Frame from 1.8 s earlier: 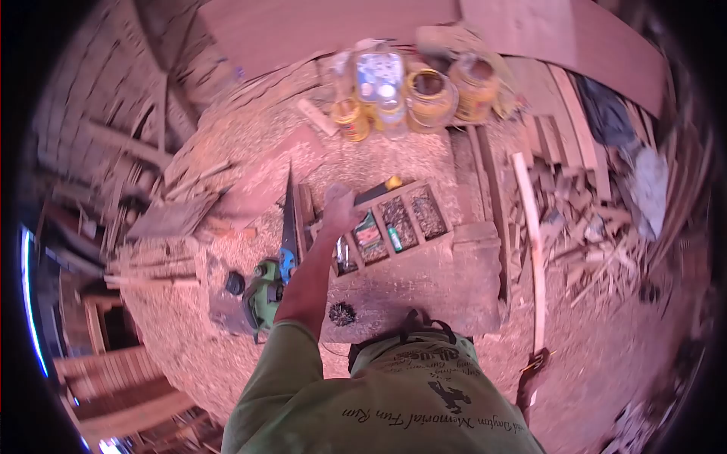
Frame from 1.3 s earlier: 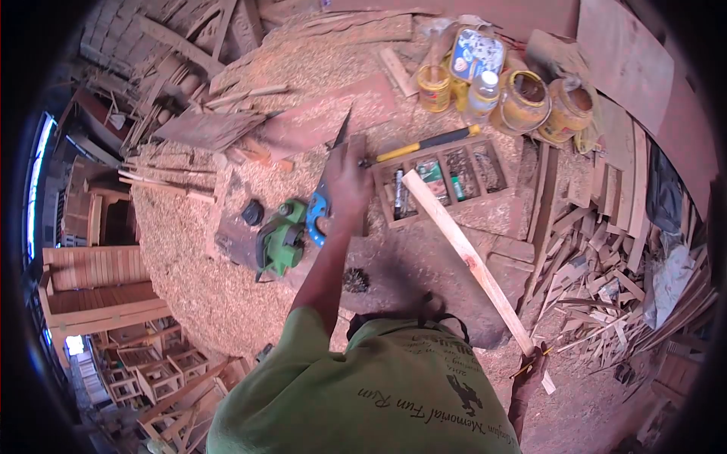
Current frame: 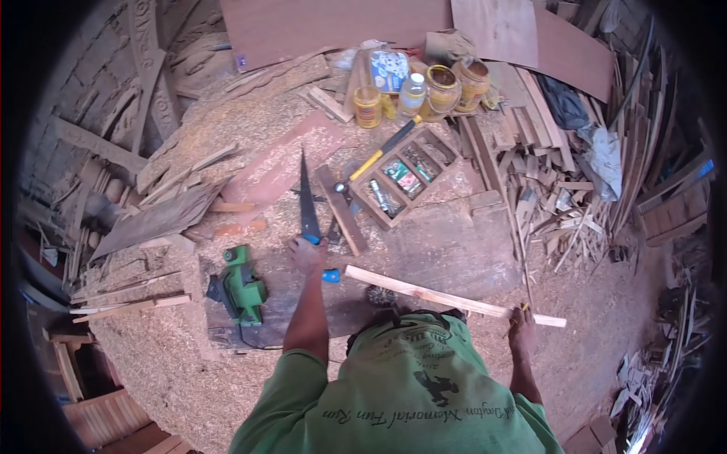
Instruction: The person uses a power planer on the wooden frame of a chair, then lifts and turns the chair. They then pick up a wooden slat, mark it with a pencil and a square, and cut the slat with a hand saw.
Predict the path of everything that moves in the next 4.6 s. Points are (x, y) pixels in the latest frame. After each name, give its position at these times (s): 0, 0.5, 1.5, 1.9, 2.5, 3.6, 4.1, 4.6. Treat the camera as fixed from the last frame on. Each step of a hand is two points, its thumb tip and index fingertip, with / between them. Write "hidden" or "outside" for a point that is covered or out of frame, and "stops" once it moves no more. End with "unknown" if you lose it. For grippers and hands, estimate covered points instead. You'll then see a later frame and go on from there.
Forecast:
long pale wooden slat: (454, 302) (428, 278) (419, 266) stops
yellow pencil: (524, 311) (491, 263) (396, 222) (447, 213) (453, 231) (456, 212) (438, 252) (471, 301)
hand saw with blue handle: (309, 221) (260, 213) stops
wooden compartment tray: (404, 176) (404, 176) (402, 170) (432, 163) (437, 162) (436, 166) (412, 165) (412, 165)
metal try square: (336, 230) (336, 230) (336, 230) (336, 230) (336, 230) (336, 230) (336, 230) (345, 208)
flat slotted metal plane blade: hidden (309, 189) (309, 189) (327, 191) (296, 216) (293, 151) stops
left hand: (326, 239)/(298, 238) (335, 218)/(312, 217) (345, 224)/(329, 213) (326, 204)/(322, 194) (323, 207)/(323, 197) (342, 220)/(345, 214) (329, 217)/(336, 199) (337, 219)/(340, 197)
right hand: (513, 319)/(516, 309) (485, 275)/(483, 264) (392, 228)/(392, 216) (444, 216)/(442, 209) (447, 244)/(447, 227) (455, 207)/(455, 208) (437, 248)/(436, 237) (471, 290)/(474, 281)

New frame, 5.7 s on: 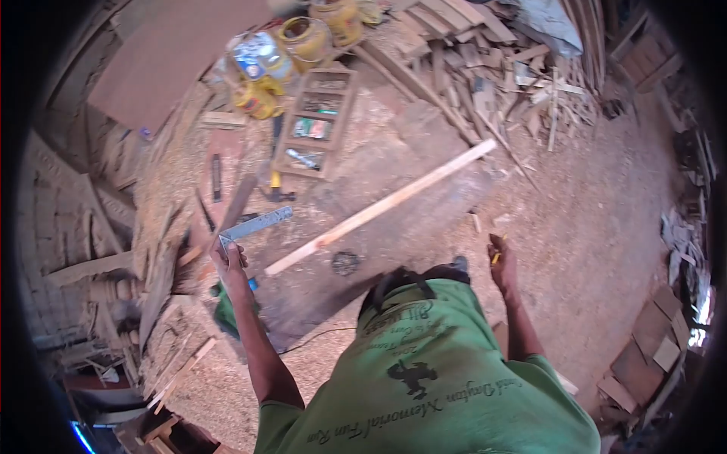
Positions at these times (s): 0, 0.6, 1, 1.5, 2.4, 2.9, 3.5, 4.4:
yellow pencil: (495, 259) (544, 291) (513, 242) (453, 213) (433, 196) (452, 203) (361, 155) hidden
hand saw with blue handle: (211, 225) (211, 225) (211, 225) (211, 225) (211, 225) (211, 225) (211, 225) (222, 237)
dark wooden block: (236, 208) (236, 208) (236, 208) (236, 208) (236, 208) (236, 208) (235, 212) (269, 208)
metal try square: (250, 226) (399, 180) (400, 178) (400, 178) (400, 178) (401, 178) (347, 190) (347, 190)
left hand: (233, 243)/(227, 236) (408, 215)/(412, 197) (406, 212)/(410, 194) (407, 213)/(411, 192) (407, 212)/(411, 193) (405, 211)/(407, 192) (239, 222)/(221, 215) (227, 238)/(220, 237)
right hand: (490, 246)/(492, 237) (535, 279)/(537, 272) (501, 237)/(502, 232) (447, 215)/(446, 207) (434, 201)/(430, 188) (452, 209)/(444, 199) (359, 159)/(366, 138) (140, 158)/(150, 142)

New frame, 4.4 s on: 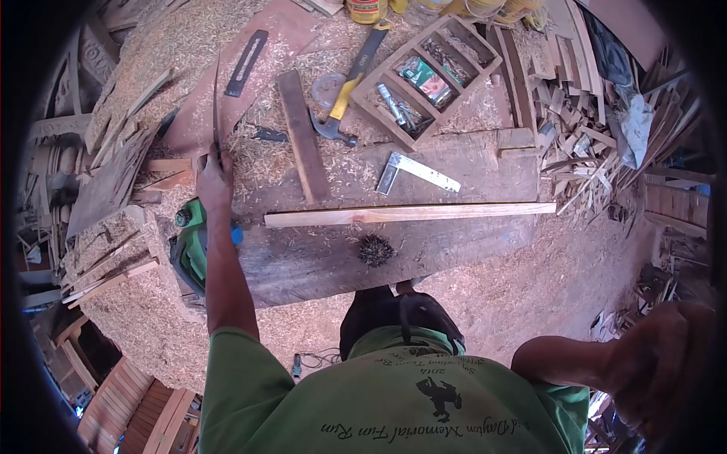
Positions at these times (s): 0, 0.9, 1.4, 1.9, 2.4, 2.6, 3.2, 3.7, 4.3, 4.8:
long pale wooden slat: (409, 212) (409, 212) (409, 212) (409, 212) (425, 203) (434, 199) (469, 147) (476, 146) (473, 156) (471, 159)
hand saw with blue handle: (218, 150) (505, 219) (573, 228) (586, 244) (594, 246) (607, 246) (594, 226) (583, 214) (576, 207) (572, 168)
round dark clump of nails: (374, 250) (374, 250) (332, 268) (317, 65) stops
left hand: (226, 154)/(214, 148) (411, 255)/(394, 235) (349, 271)/(331, 257) (331, 76)/(329, 46) (448, 221)/(451, 203) (457, 221)/(465, 202) (515, 173)/(518, 156) (536, 159)/(525, 137) (535, 152)/(514, 129) (537, 154)/(513, 130)

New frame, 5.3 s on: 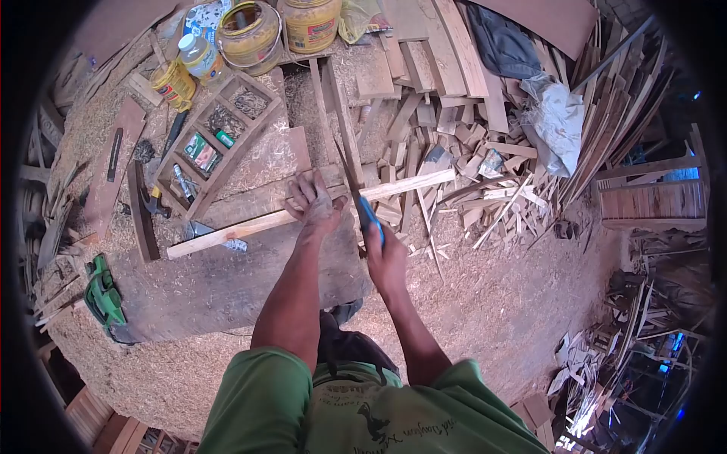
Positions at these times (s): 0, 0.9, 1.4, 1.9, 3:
long pale wooden slat: (312, 209) (310, 206) (310, 207) (310, 207) (259, 225)
hand saw with blue handle: (357, 195) (376, 245) (370, 233) (367, 228) (373, 235)
right hand: (373, 227)/(371, 229) (403, 288)/(399, 284) (394, 282)/(395, 280) (393, 272)/(391, 272) (398, 279)/(393, 279)

